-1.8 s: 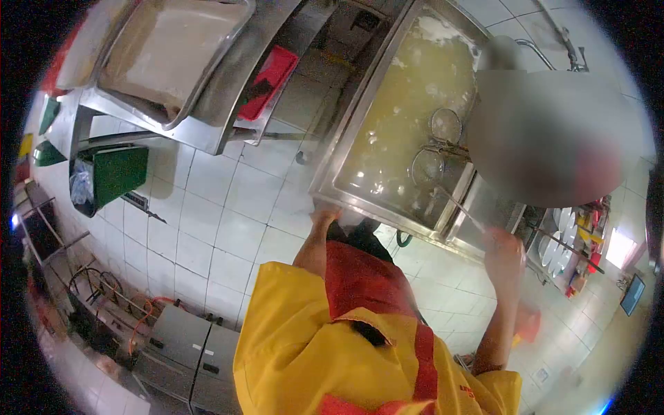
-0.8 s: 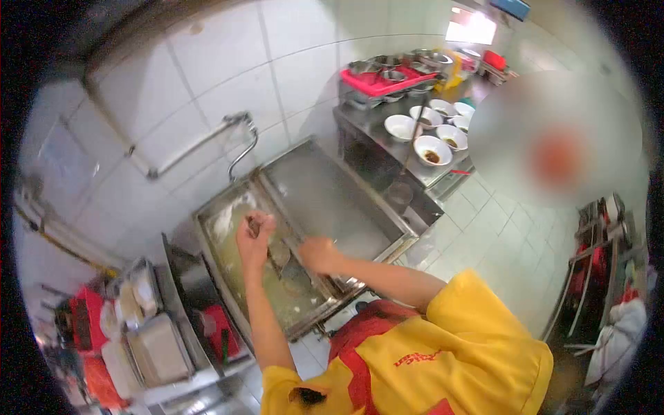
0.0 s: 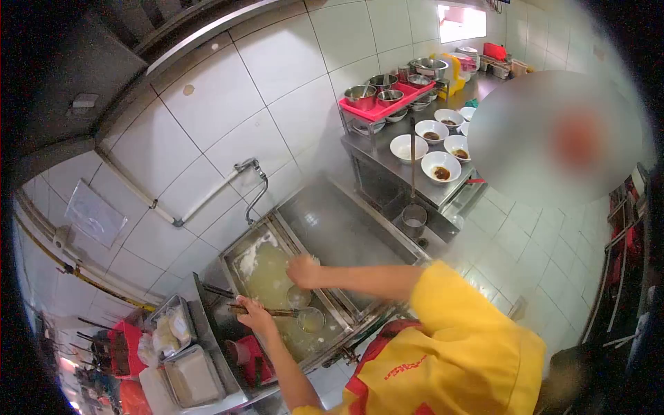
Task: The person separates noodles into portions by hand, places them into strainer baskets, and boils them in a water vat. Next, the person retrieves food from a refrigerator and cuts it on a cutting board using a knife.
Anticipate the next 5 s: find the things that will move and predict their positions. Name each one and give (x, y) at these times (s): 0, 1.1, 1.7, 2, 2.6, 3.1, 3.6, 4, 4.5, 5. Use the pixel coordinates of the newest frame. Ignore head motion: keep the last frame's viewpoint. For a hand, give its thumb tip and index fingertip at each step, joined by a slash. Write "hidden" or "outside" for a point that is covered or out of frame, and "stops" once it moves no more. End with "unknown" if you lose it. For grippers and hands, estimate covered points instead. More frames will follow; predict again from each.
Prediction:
long-handled noodle strainer basket: (413, 217) (413, 217) (413, 217) (413, 217) (423, 215) (320, 377) (145, 398) (120, 367) hidden hidden
metal tongs: (294, 282) (300, 283) (443, 228) (427, 237) hidden hidden hidden hidden hidden hidden
left hand: (237, 296)/(246, 303) (253, 284)/(255, 294) (284, 284)/(261, 284) (273, 314)/(251, 319) outside outside outside outside unknown
right hand: (302, 276)/(302, 273) (307, 275)/(308, 272) (456, 238)/(447, 231) (436, 232)/(436, 223) (435, 159)/(437, 145) (223, 348)/(218, 330) (95, 371)/(100, 372) (99, 369)/(103, 365) unknown

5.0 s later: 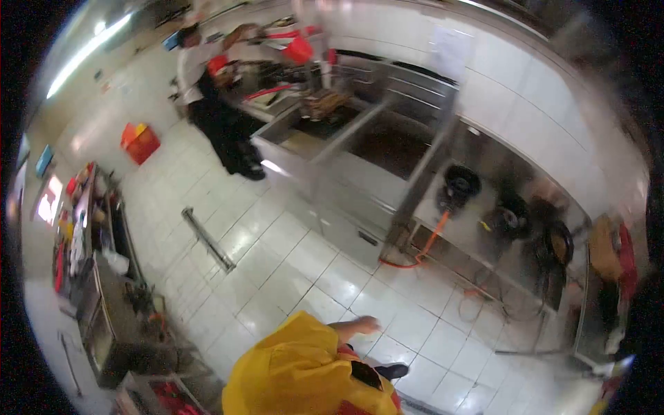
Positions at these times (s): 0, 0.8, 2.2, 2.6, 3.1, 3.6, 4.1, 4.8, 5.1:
left hand: (381, 329)/(373, 329) (506, 349)/(499, 345) (558, 383)/(554, 380) (583, 392)/(580, 390) unknown
right hand: (474, 413)/(485, 413) outside outside outside unknown

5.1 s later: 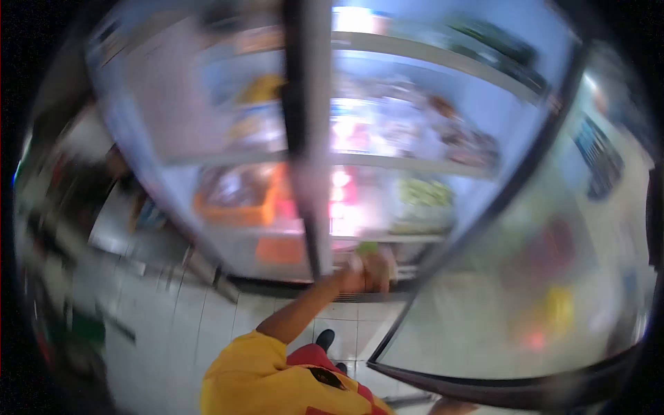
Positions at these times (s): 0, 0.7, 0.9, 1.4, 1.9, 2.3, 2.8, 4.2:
glass refrigerator door: (539, 265) (356, 252) hidden hidden hidden hidden hidden hidden
piece of cooked meat: (376, 270) (206, 378) (184, 380) (116, 318) (91, 301) (75, 270) (65, 250) (47, 248)
small clear plastic bag: (378, 268) (207, 378) (185, 379) (116, 318) (85, 296) (75, 268) (65, 250) (47, 248)
left hand: (368, 252)/(383, 259) (209, 374)/(209, 374) (180, 371)/(183, 373) (114, 311)/(117, 314) (89, 301)/(90, 298) (74, 268)/(77, 266) (66, 248)/(68, 249) (46, 249)/(47, 251)
right hand: (475, 381)/(472, 370) (265, 181)/(288, 176) (281, 180)/(309, 175) (174, 298)/(180, 297) (78, 291)/(81, 290) (75, 265)/(76, 266) (64, 248)/(65, 249) (46, 247)/(47, 249)

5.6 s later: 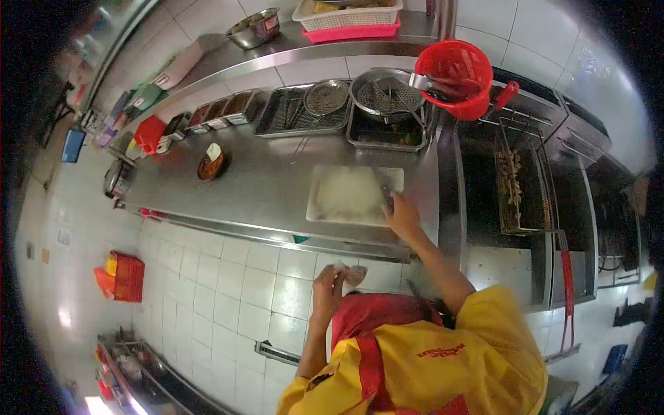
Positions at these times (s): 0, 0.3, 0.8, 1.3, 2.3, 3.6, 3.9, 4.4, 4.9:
piece of cooked meat: (354, 275) (338, 200) (341, 182) (342, 186) (314, 185) (327, 186) (326, 187) (328, 191) (332, 197)
small clear plastic bag: (350, 273) (343, 202) (349, 179) (349, 185) (319, 186) (331, 188) (331, 187) (333, 193) (335, 201)
black-handled kitchen knife: (385, 193) (372, 192) (332, 174) (330, 171) (384, 166) (316, 131) stops
left hand: (342, 274)/(344, 272) (330, 196)/(333, 196) (345, 174)/(346, 170) (344, 184)/(348, 173) (309, 179)/(313, 178) (326, 181)/(329, 184) (322, 178)/(326, 176) (327, 186)/(332, 177) (326, 196)/(332, 191)
right hand: (387, 206)/(394, 197) (386, 212)/(398, 203) (362, 220)/(373, 216) (362, 214)/(375, 212) (402, 192)/(407, 194) (327, 179)/(330, 176) (331, 184)/(331, 171) (337, 183)/(338, 179) (329, 203)/(335, 200)

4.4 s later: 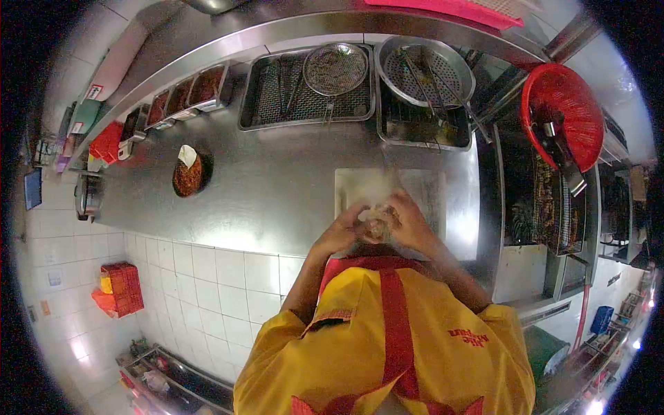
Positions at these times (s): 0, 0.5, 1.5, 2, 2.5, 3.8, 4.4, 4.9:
piece of cooked meat: (376, 224) (379, 230) (372, 224) (369, 219) (368, 231) (394, 209) (394, 200) (397, 203)
small clear plastic bag: (377, 219) (379, 229) (381, 225) (387, 222) (387, 187) (353, 149) stops
black-handled kitchen knife: (395, 182) (395, 182) (395, 182) (395, 182) (395, 182) (423, 204) (426, 214) (408, 217)
left hand: (376, 221)/(377, 202) (371, 227)/(376, 217) (380, 221)/(372, 205) (370, 220)/(369, 203) (371, 230)/(367, 211) (393, 224)/(388, 202) (391, 211)/(388, 192) (393, 214)/(389, 197)
right hand: (385, 212)/(387, 207) (381, 243)/(384, 233) (380, 229)/(392, 228) (389, 224)/(401, 232) (387, 180)/(391, 185) (428, 228)/(432, 225) (424, 244)/(429, 238) (419, 248)/(426, 243)

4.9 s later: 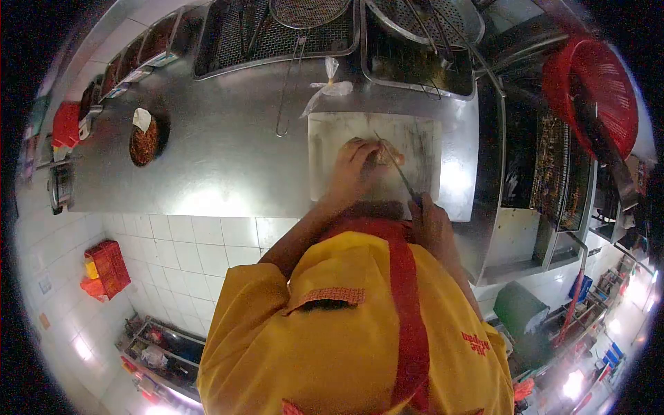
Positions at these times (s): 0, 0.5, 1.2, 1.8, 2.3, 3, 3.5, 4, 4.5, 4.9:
piece of cooked meat: (386, 155) (389, 151) (400, 152) (409, 178) (399, 181) (395, 177) (386, 162) (387, 162) (391, 170) (395, 162)
black-handled kitchen knife: (403, 176) (420, 173) (426, 160) (450, 136) (450, 137) (453, 141) (448, 151) (437, 143) (437, 135) (450, 128)
left hand: (380, 167)/(376, 147) (376, 166)/(374, 150) (395, 164)/(396, 136) (403, 168)/(397, 166) (406, 192)/(402, 172) (399, 186)/(395, 165) (380, 184)/(391, 167) (385, 170)/(384, 148) (390, 175)/(394, 156) (393, 167)/(388, 155)
right hand: (411, 209)/(420, 204) (417, 208)/(425, 194) (431, 196)/(438, 192) (411, 189)/(420, 173) (411, 186)/(422, 187) (412, 179)/(419, 181) (426, 181)/(428, 183) (406, 182)/(416, 174) (396, 181)/(405, 172) (409, 163)/(420, 161)

